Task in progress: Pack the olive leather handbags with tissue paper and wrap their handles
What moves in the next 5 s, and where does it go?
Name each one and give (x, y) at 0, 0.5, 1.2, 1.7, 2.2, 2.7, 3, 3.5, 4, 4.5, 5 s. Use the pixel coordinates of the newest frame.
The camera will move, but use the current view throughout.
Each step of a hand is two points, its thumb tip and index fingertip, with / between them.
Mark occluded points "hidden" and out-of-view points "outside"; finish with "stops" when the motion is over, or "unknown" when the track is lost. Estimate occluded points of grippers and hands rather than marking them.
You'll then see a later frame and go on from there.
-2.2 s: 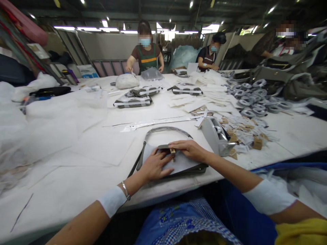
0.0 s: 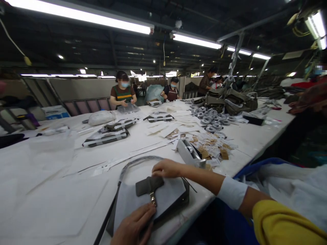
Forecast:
olive leather handbag with tissue cover: (151, 197) (157, 196) (158, 199) (156, 193) (155, 194) (144, 202) (141, 196) (144, 192) (144, 194) (151, 188) (153, 190)
folded white foam sheet: hidden (167, 130) (150, 166) (150, 178) (146, 199) (145, 199) (151, 199) (152, 199) (151, 196) (155, 188) (153, 191)
long white foam strip: hidden hidden hidden hidden hidden hidden hidden outside (270, 177) (174, 207) (162, 222)
right hand: (154, 174)/(154, 174) (162, 138)/(162, 135) (142, 158)/(135, 155) (163, 183)/(155, 175) (161, 202)/(151, 196) (162, 203)/(153, 196) (181, 206)/(175, 201) outside (289, 192)/(276, 175) (160, 228)/(149, 221) (179, 221)/(168, 216)

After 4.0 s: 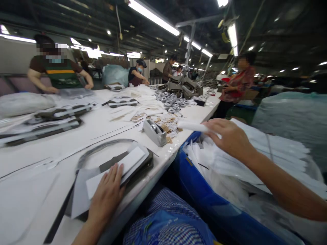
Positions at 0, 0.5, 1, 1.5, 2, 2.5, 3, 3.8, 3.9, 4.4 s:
olive leather handbag with tissue cover: (112, 177) (120, 170) (122, 171) (120, 172) (119, 175) (119, 177) (117, 179) (114, 180) (115, 178) (100, 185)
folded white foam sheet: (117, 171) (122, 163) (121, 166) (120, 166) (120, 171) (121, 170) (119, 172) (115, 172) (115, 172) (97, 176)
long white foam strip: (197, 128) (144, 170) (134, 184) (135, 177) (127, 191) (137, 182) (137, 181) (134, 184) (135, 183) (118, 180)
left hand: (124, 182)/(123, 166) (119, 178)/(121, 163) (122, 182)/(121, 164) (127, 184)/(123, 164) (123, 181)/(128, 166) (132, 174)/(135, 161) (127, 176)/(135, 162) (128, 177)/(132, 163) (127, 177)/(132, 164) (111, 178)/(116, 162)
right hand: (206, 135)/(201, 128) (127, 191)/(116, 190) (144, 179)/(134, 179) (151, 165)/(147, 162) (144, 167)/(133, 164) (153, 161)/(148, 156) (147, 157)/(146, 160) (144, 156)/(142, 153) (146, 157)/(143, 158) (165, 140)/(163, 140)

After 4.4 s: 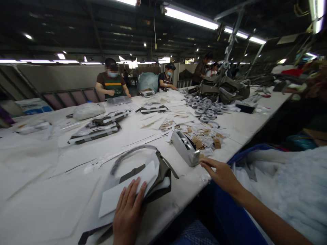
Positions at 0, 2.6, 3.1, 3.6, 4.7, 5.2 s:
olive leather handbag with tissue cover: (130, 193) hidden hidden (127, 189) (137, 186) (138, 186)
folded white foam sheet: (129, 189) (131, 186) (131, 186) (131, 186) (139, 187) (140, 187)
right hand: (202, 165)/(198, 163) (96, 178)/(98, 177) (94, 181)/(96, 179) (95, 180)/(98, 176) (180, 159)/(175, 156) (190, 175)/(185, 174)

